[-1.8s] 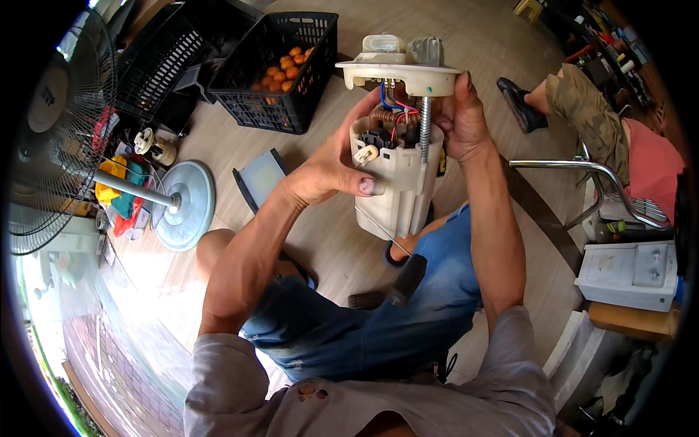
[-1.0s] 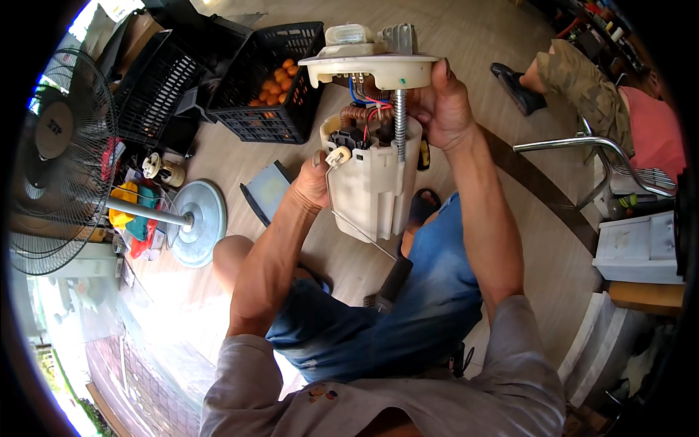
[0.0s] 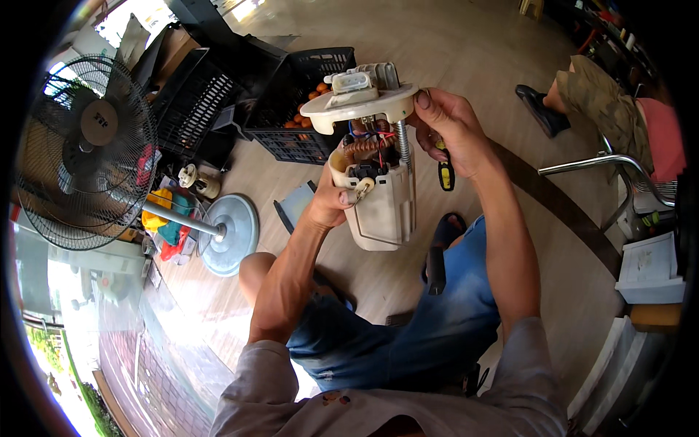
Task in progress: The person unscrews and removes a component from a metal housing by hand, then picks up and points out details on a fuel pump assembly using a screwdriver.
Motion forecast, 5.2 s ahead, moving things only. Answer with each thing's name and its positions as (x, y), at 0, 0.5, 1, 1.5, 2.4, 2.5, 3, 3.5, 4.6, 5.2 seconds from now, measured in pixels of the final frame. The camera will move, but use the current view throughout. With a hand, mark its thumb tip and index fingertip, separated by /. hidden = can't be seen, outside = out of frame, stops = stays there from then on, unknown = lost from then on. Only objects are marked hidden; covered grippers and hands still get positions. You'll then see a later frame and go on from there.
white plastic fuel pump assembly: (369, 162) (335, 181) (332, 179) (333, 170) (345, 187) (346, 188) (354, 190) stops
black and yellow screwdriver: (443, 162) (420, 162) (393, 162) (369, 177) (488, 168) (493, 168) (496, 168) (499, 172) (498, 173) (490, 181)
left hand: (355, 197)/(372, 137) (327, 231)/(332, 156) (335, 237)/(328, 157) (324, 216)/(331, 148) (315, 204)/(340, 184) (314, 203)/(339, 186) (311, 205)/(347, 170) (323, 206)/(352, 167) (332, 206)/(357, 173) (331, 204)/(355, 176)
right hand: (420, 93)/(400, 113) (422, 126)/(416, 117) (404, 170)/(399, 155) (398, 178)/(388, 165) (396, 186)/(398, 183) (397, 187)/(398, 185) (409, 197)/(388, 181) (414, 202)/(391, 179) (415, 206)/(398, 187) (399, 200)/(395, 191)

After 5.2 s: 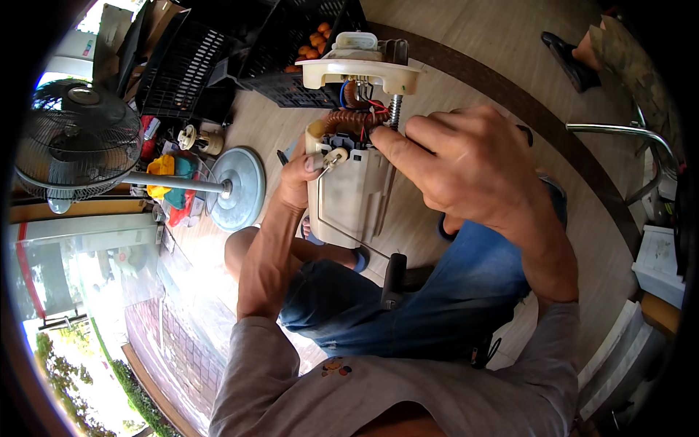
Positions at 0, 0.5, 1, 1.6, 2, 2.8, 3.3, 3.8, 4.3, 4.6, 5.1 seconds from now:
white plastic fuel pump assembly: (352, 139) (335, 134) (341, 137) (351, 139) (345, 131) (337, 113) (288, 122) (288, 116) (294, 120) (316, 115) (334, 115)
black and yellow screwdriver: (524, 135) (516, 139) (528, 131) (529, 166) (531, 175) (502, 105) (486, 76) (448, 112) (433, 122) (441, 142) (442, 138)
left hand: (318, 160)/(353, 121) (296, 168)/(338, 104) (316, 176)/(343, 103) (335, 180)/(342, 106) (340, 175)/(335, 98) (322, 162)/(330, 82) (224, 174)/(330, 60) (225, 176)/(309, 55) (244, 169)/(312, 73) (259, 158)/(320, 78) (271, 155)/(320, 90)
right hand: (405, 153)/(399, 142) (387, 154)/(373, 128) (404, 161)/(398, 149) (419, 180)/(403, 152) (416, 172)/(403, 141) (438, 134)/(402, 92) (481, 40)/(469, 25) (435, 87)/(427, 68) (409, 87)/(403, 84) (406, 90)/(403, 100) (421, 112)/(417, 82)

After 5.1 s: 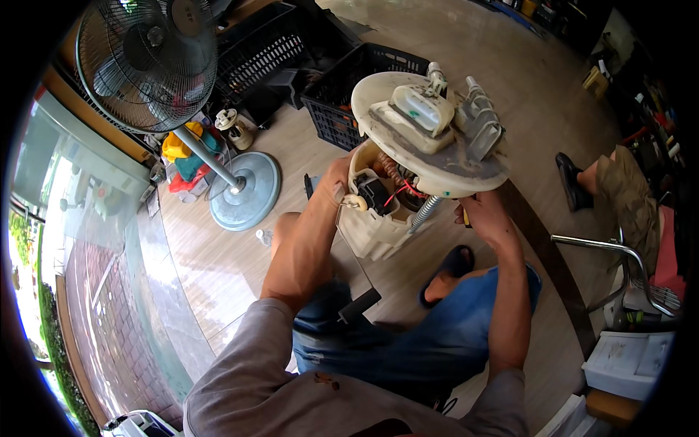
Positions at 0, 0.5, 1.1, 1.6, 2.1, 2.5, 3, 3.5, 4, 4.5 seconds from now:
white plastic fuel pump assembly: (406, 168) (417, 176) (430, 182) (440, 187) (447, 165) (441, 150) (436, 141) (436, 138) (449, 151) (443, 147)
black and yellow screwdriver: (466, 216) (496, 200) (535, 177) (544, 170) (574, 181) (548, 206) (516, 213) (512, 209) (527, 184) (513, 207)
left hand: (355, 175)/(396, 144) (324, 199)/(408, 139) (370, 211)/(427, 161) (405, 228)/(442, 151) (451, 221)/(429, 132) (466, 197)/(424, 125) (462, 189)/(412, 120) (457, 191)/(402, 116) (459, 200)/(416, 123) (460, 197)/(411, 124)
right hand: (460, 193)/(463, 169) (487, 187)/(491, 162) (522, 165)/(537, 150) (550, 164)/(567, 156) (590, 188)/(596, 177) (590, 241)/(592, 202) (506, 237)/(537, 216) (507, 216)/(531, 204) (539, 147)/(539, 164) (514, 182)/(533, 191)

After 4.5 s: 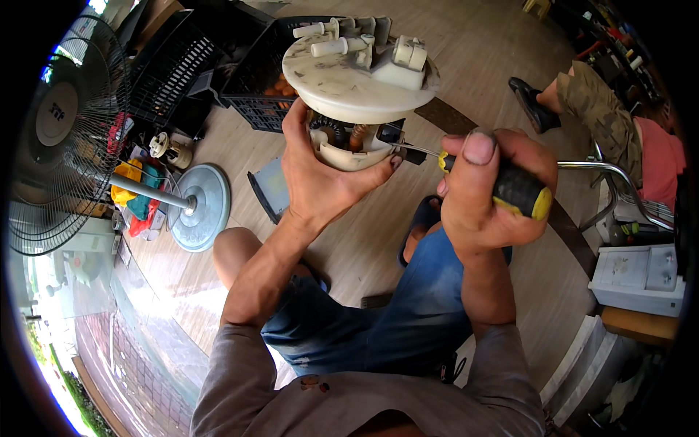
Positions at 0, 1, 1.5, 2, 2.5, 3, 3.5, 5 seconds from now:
white plastic fuel pump assembly: (356, 107) (339, 108) (380, 137) (398, 157) (399, 163) (402, 165) (402, 167) (392, 161)
black and yellow screwdriver: (457, 165) (451, 200) (508, 133) (495, 137) (490, 139) (496, 156) (495, 150) (486, 172)
left hand: (394, 159)/(311, 94) (379, 146)/(304, 87) (381, 172)/(365, 100) (394, 199)/(383, 119) (397, 204)/(383, 126) (402, 208)/(386, 130) (407, 212)/(387, 132) (403, 185)/(379, 130)
right hand: (450, 132)/(481, 137) (448, 225)/(483, 189) (571, 105)/(526, 103) (550, 89)/(508, 95) (541, 83)/(500, 92) (550, 100)/(513, 95) (540, 95)/(513, 107) (535, 138)/(538, 130)

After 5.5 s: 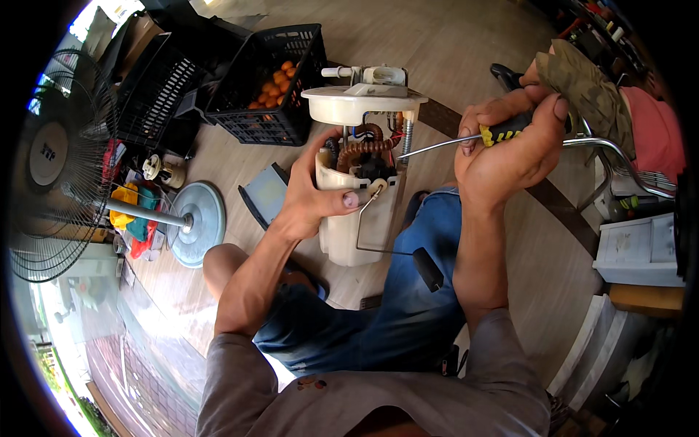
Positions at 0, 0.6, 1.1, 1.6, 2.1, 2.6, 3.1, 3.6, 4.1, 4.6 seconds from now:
white plastic fuel pump assembly: (363, 164) (367, 167) (365, 171) (363, 171) (356, 169) (335, 147) (325, 152) (308, 164) (311, 165) (318, 176)
black and yellow screwdriver: (491, 134) (469, 133) (443, 117) (445, 137) (443, 153) (490, 143) (434, 137) (385, 133) (378, 129) (364, 133)
left hand: (358, 197)/(344, 131) (360, 197)/(357, 132) (361, 200)/(355, 140) (358, 193)/(356, 143) (351, 189)/(346, 141) (353, 190)/(318, 122) (353, 216)/(306, 128) (330, 222)/(289, 133) (322, 208)/(295, 131) (316, 194)/(302, 145)
right hand: (565, 96)/(516, 86) (529, 73)/(486, 73) (454, 46)/(443, 65) (464, 65)/(466, 71) (452, 101)/(479, 92) (556, 114)/(520, 98) (418, 88)/(409, 78) (344, 149)/(348, 88) (342, 143)/(340, 107) (334, 142)/(334, 135)

